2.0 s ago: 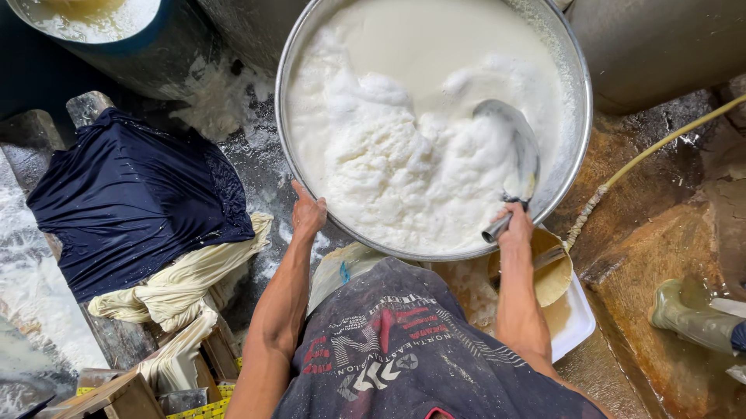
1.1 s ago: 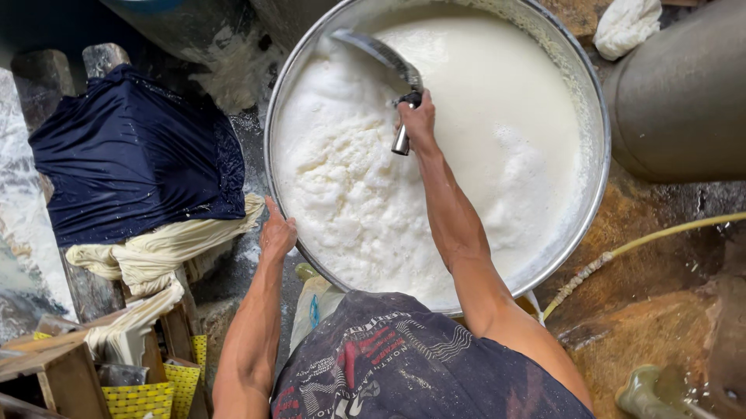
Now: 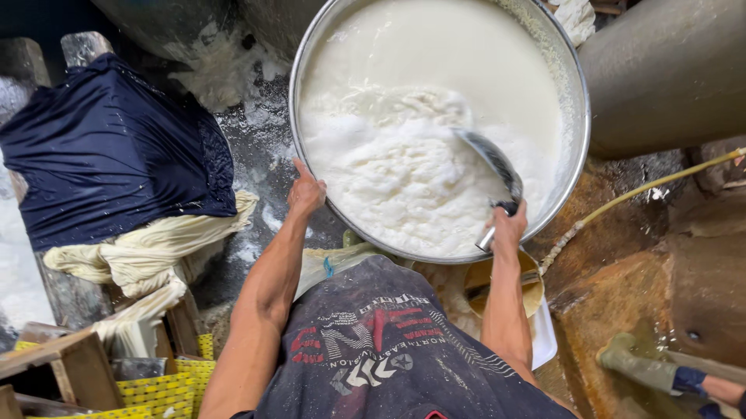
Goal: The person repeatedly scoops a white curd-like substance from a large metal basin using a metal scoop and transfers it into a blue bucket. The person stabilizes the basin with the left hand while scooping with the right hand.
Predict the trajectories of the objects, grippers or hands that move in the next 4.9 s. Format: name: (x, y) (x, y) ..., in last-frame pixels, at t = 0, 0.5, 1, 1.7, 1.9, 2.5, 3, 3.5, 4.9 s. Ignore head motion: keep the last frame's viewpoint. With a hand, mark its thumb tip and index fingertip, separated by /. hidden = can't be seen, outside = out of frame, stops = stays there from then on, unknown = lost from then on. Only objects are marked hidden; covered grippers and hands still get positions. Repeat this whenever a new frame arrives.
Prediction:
metal scoop with short handle: (498, 166) (492, 144) (442, 39) (394, 82) (420, 101) (504, 175) (485, 121) (427, 30) (500, 170)
left hand: (322, 182)/(288, 156) (317, 187)/(284, 162) (309, 193)/(276, 170) (313, 190)/(279, 167) (318, 184)/(283, 162) (325, 184)/(292, 159) (317, 189)/(285, 166) (311, 194)/(277, 173) (324, 184)/(289, 158)
right hand: (495, 211)/(515, 195) (471, 189)/(469, 195) (440, 84)/(439, 86) (411, 112)/(429, 79) (434, 131)/(457, 98) (494, 223)/(513, 207) (470, 167)/(467, 175) (431, 74)/(441, 67) (493, 218)/(523, 204)

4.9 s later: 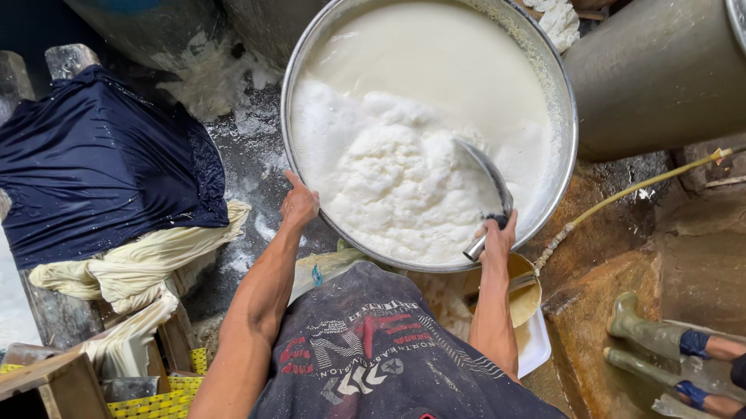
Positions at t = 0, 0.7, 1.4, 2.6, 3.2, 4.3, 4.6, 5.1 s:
metal scoop with short handle: (491, 177) (469, 96) (387, 57) (493, 188) (453, 83) (441, 111) (472, 144) (464, 204)
left hand: (316, 194)/(280, 169) (305, 200)/(270, 178) (302, 205)/(266, 183) (311, 194)/(278, 171) (300, 199)/(267, 177) (299, 196)/(265, 175) (308, 192)/(273, 167) (322, 190)/(286, 162)
right hand: (485, 225)/(514, 210) (455, 136)/(453, 143) (401, 83)/(419, 52) (480, 229)/(503, 219) (451, 121)/(451, 123) (446, 130)/(463, 100) (471, 161)/(494, 137) (454, 216)/(484, 195)

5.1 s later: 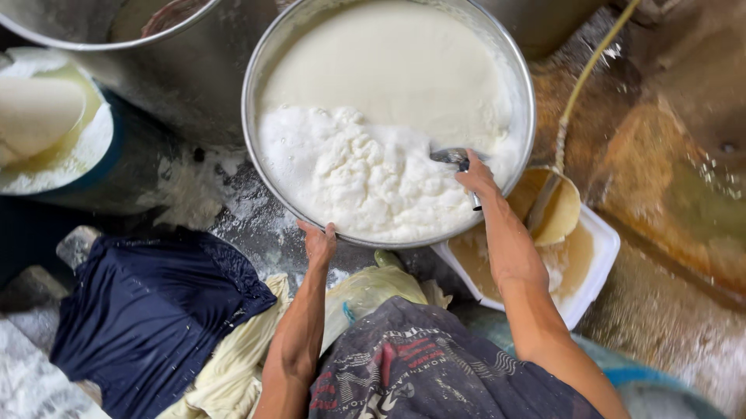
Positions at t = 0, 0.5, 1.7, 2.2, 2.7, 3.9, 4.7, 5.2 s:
metal scoop with short handle: (456, 158) (404, 195) outside outside outside (484, 159) outside outside
left hand: (332, 220)/(290, 216) (364, 245)/(357, 251) outside outside (488, 308)/(502, 289) (397, 225)/(391, 200) outside outside
right hand: (454, 173)/(467, 140) (443, 243)/(456, 201) outside outside outside (489, 217)/(489, 222) outside outside

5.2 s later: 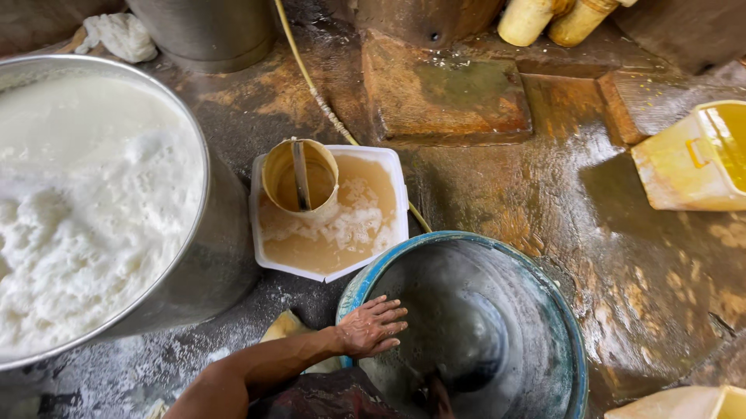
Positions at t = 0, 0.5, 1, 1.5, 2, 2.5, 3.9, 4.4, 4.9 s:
metal scoop with short handle: (459, 338) (470, 311) (441, 252) (243, 210) (210, 153) (499, 269) (466, 287) (310, 227) (206, 175)
left hand: (396, 344)/(404, 324) (370, 304)/(376, 274) (180, 272)/(163, 252) (156, 280)/(136, 263) (166, 278)/(140, 259) (372, 324)/(385, 297) (262, 282)/(249, 258) (59, 345)/(19, 350) (87, 334)/(30, 358)
right hand: (425, 365)/(424, 370) (452, 360)/(450, 368) (447, 317)/(441, 332) (280, 262)/(282, 270) (257, 210)/(261, 205) (451, 315)/(455, 315) (461, 346)/(456, 360) (335, 287)/(334, 299) (248, 220)/(250, 225)

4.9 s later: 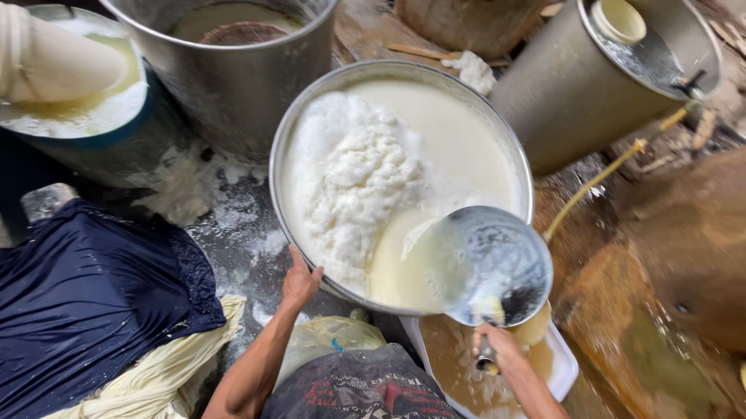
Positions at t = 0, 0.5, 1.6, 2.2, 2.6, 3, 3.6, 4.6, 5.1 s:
metal scoop with short handle: (490, 268) (473, 136) (374, 155) (466, 195) (471, 196) (408, 137) (343, 154) (483, 217) (443, 165)
left hand: (321, 268)/(286, 243) (310, 275)/(276, 253) (307, 276)/(272, 254) (314, 270)/(278, 246) (312, 275)/(276, 251) (306, 281)/(271, 258) (306, 281)/(271, 259) (316, 270)/(279, 247) (310, 276)/(274, 254)
right hand: (477, 325)/(475, 331) (481, 174)/(481, 175) (393, 178)/(403, 147) (480, 235)/(493, 215) (469, 247)/(468, 250) (413, 176)/(414, 182) (364, 178)/(374, 144) (486, 268)/(490, 260) (436, 210)/(435, 214)

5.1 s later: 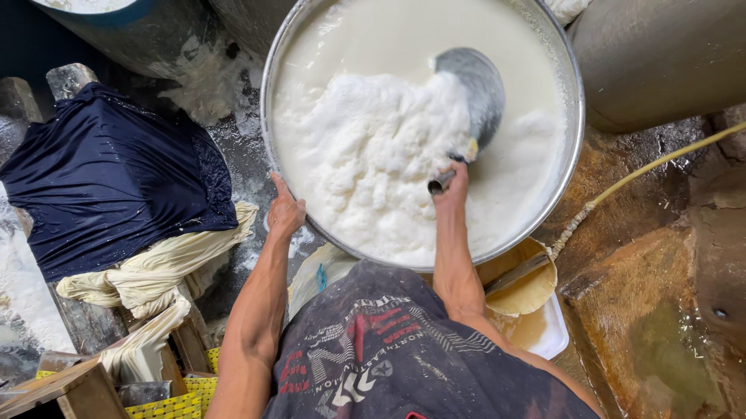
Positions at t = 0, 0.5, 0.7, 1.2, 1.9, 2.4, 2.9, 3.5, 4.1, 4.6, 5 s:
metal scoop with short handle: (473, 101) (394, 20) (361, 34) (387, 101) (492, 171) (459, 100) (382, 20) (385, 89) (482, 152) (480, 140) (435, 53)
right hand: (451, 156)/(450, 160) (402, 67)/(407, 63) (375, 71)/(389, 57) (409, 140)/(428, 106) (484, 232)/(494, 222) (446, 154)/(443, 157) (392, 72)/(396, 64) (406, 127)/(426, 92) (482, 208)/(508, 186) (463, 195)/(462, 200) (432, 110)/(430, 115)

